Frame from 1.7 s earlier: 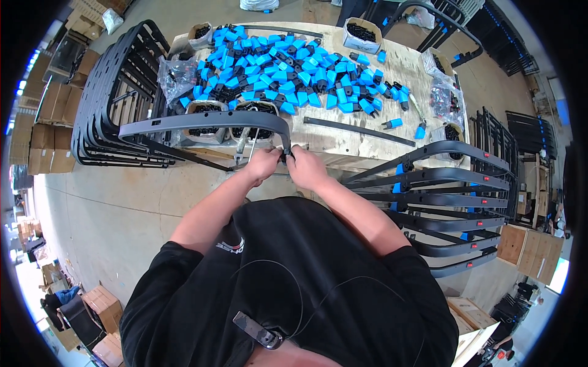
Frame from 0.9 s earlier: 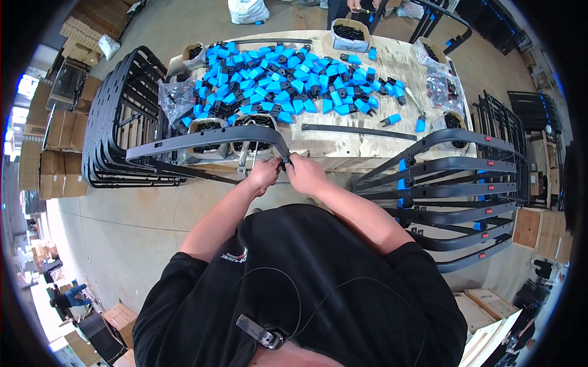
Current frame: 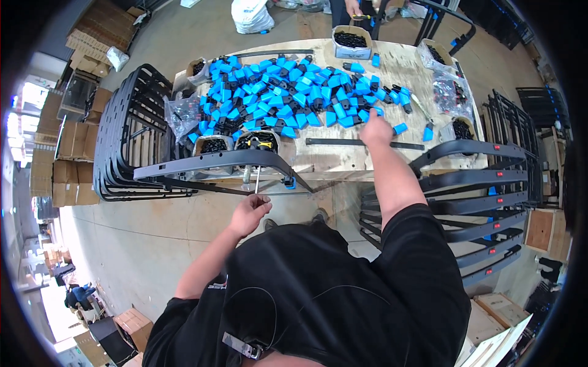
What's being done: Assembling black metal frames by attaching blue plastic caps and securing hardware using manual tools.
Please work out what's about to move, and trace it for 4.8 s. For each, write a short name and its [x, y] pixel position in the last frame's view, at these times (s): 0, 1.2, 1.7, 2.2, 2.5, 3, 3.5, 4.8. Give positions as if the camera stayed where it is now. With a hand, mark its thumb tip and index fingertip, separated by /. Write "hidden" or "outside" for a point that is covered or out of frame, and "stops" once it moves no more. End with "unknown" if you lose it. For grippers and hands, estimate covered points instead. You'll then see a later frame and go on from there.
blue and black plastic cap: [377, 112] [196, 220] [171, 206] [171, 204] [171, 201] [181, 195] [178, 195] [165, 191]
small black bolt: hidden hidden [175, 209] [172, 208] [167, 204] [174, 188] [173, 188] hidden
left hand: [270, 205]/[268, 202] [196, 209]/[197, 204] [172, 217]/[170, 203] [171, 214]/[172, 205] [167, 206]/[169, 202] [171, 187]/[172, 188] [171, 186]/[172, 186] [169, 207]/[169, 199]
right hand: [369, 128]/[374, 117] [197, 225]/[203, 213] [182, 194]/[172, 198] [178, 194]/[171, 201] [175, 192]/[172, 197] [179, 200]/[188, 194] [178, 199]/[184, 191] [180, 186]/[182, 189]

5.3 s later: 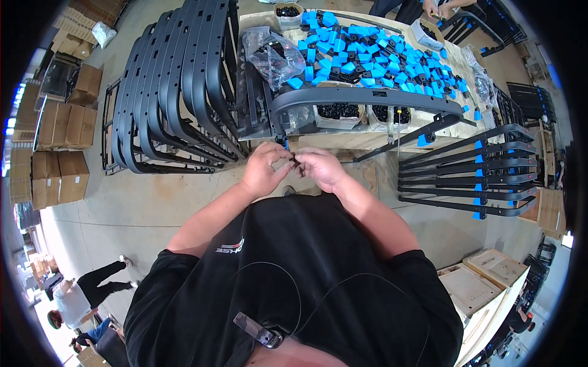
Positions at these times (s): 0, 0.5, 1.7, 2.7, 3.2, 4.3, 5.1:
silver ratchet wrench: [390, 127] [390, 127] [390, 127] [390, 127] [390, 127] [390, 127] [381, 139]
yellow and black T-handle hex key: [400, 116] [400, 116] [400, 116] [400, 116] [400, 116] [400, 116] [377, 134]
small black nut: [295, 161] [290, 158] [288, 140] [288, 137] hidden hidden hidden
left hand: [289, 165]/[289, 158] [285, 159]/[288, 153] [278, 142]/[270, 147] unknown
right hand: [301, 152]/[295, 154] [292, 155]/[288, 157] [287, 143]/[287, 143] [288, 141]/[287, 138] [289, 133]/[288, 139] [315, 121]/[323, 123] [381, 153]/[380, 156]

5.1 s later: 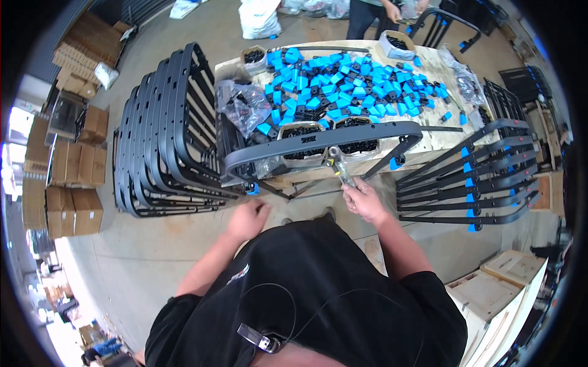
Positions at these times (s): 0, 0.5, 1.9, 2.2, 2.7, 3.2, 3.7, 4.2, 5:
silver ratchet wrench: [344, 172] [343, 180] [322, 219] [314, 218] [267, 191] [260, 216] [267, 194] [264, 209] [265, 188]
yellow and black T-handle hex key: [338, 169] [282, 182] [236, 189] stops
left hand: [269, 205]/[265, 203] [284, 194]/[277, 175] [243, 182]/[241, 182] [245, 185]/[240, 180] [241, 183]/[241, 181] [242, 183]/[242, 184] stops
right hand: [346, 187]/[346, 189] [341, 190]/[346, 179] [313, 228]/[322, 223] [304, 226]/[313, 224] [270, 201]/[273, 189] [256, 198]/[257, 198] [263, 199]/[272, 199] [254, 202]/[257, 205] [263, 200]/[269, 197]

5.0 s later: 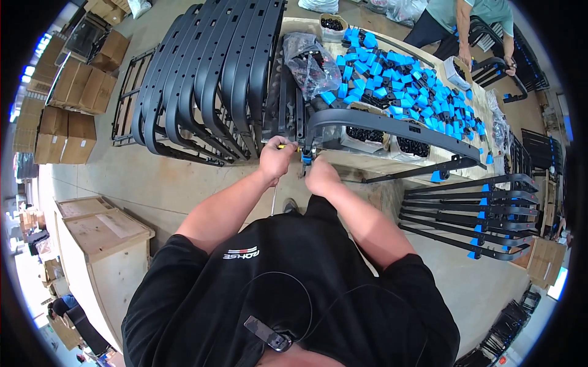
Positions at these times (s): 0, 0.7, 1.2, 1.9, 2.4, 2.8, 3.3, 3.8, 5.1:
silver ratchet wrench: [313, 158] [313, 158] [309, 169] [309, 173] [308, 170] [348, 181] [376, 194] [427, 179] [430, 197]
yellow and black T-handle hex key: [286, 148] [286, 147] [284, 148] [281, 149] [281, 149] [271, 145] [370, 171] [448, 190] [444, 172]
left hand: [295, 145]/[290, 149] [295, 145]/[291, 148] [294, 145]/[288, 147] [295, 159]/[277, 146] [295, 165]/[288, 166] [293, 152]/[285, 154] [361, 185]/[361, 177] [433, 186]/[426, 186] [438, 184]/[436, 183]
right hand: [308, 169]/[313, 168] [306, 175]/[315, 166] [304, 176]/[311, 172] [301, 186]/[311, 174] [298, 180]/[309, 176] [345, 176]/[342, 178] [374, 189]/[369, 186] [443, 194]/[435, 180] [449, 170]/[440, 174]

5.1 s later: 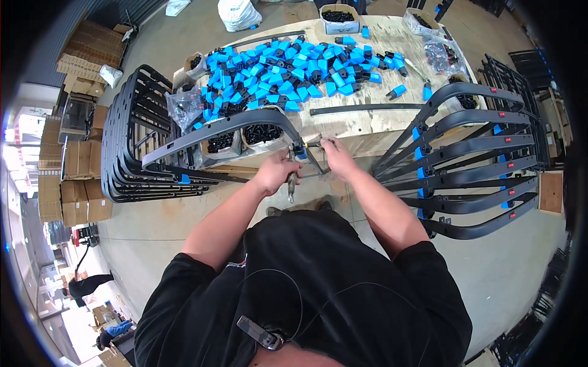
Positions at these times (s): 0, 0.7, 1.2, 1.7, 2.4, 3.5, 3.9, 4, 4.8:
silver ratchet wrench: [292, 179] [303, 181] [302, 171] [302, 167] [300, 172] [293, 169] [290, 177] [297, 175] [302, 180]
left hand: [298, 161]/[301, 161] [304, 170]/[296, 166] [305, 163]/[304, 169] [305, 172]/[297, 170] [306, 171]/[300, 172] [301, 166]/[298, 170] [303, 167]/[298, 173] [303, 170]/[297, 176] [306, 171]/[300, 176]
right hand: [325, 138]/[324, 146] [318, 139]/[321, 145] [314, 142]/[322, 148] stops

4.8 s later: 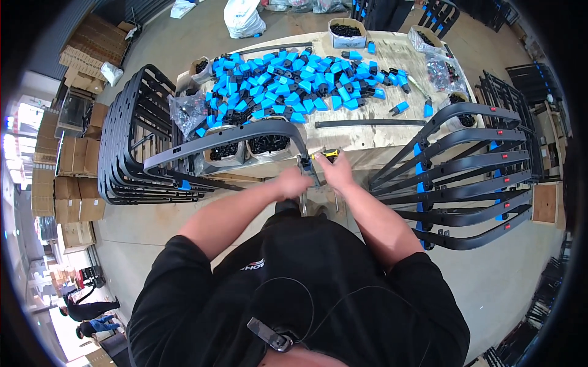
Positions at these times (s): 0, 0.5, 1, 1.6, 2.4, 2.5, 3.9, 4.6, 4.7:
black U-shaped metal frame: [223, 138] [223, 138] [223, 138] [223, 138] [223, 138] [223, 138] [224, 145] [217, 148] [217, 147]
blue and black plastic cap: [184, 185] [184, 185] [184, 185] [184, 185] [184, 185] [184, 185] [182, 185] [182, 196] [181, 197]
silver ratchet wrench: [303, 191] [304, 189] [303, 188] [289, 189] [206, 171] [206, 173] [215, 169] stops
yellow and black T-handle hex key: [328, 154] [329, 153] [325, 152] [327, 150] [308, 191] [296, 188] [225, 138] stops
left hand: [309, 182]/[302, 187] [309, 179]/[297, 176] [306, 180]/[298, 179] [297, 179]/[293, 180] [221, 169]/[215, 160] [220, 176]/[215, 166] [193, 185]/[190, 188] stops
right hand: [318, 154]/[327, 153] [318, 155]/[328, 154] [321, 178]/[325, 181] [324, 166]/[335, 159] [302, 195]/[309, 182] [289, 194]/[293, 181] [311, 162]/[325, 161] [315, 160]/[312, 169] [316, 161]/[312, 169]

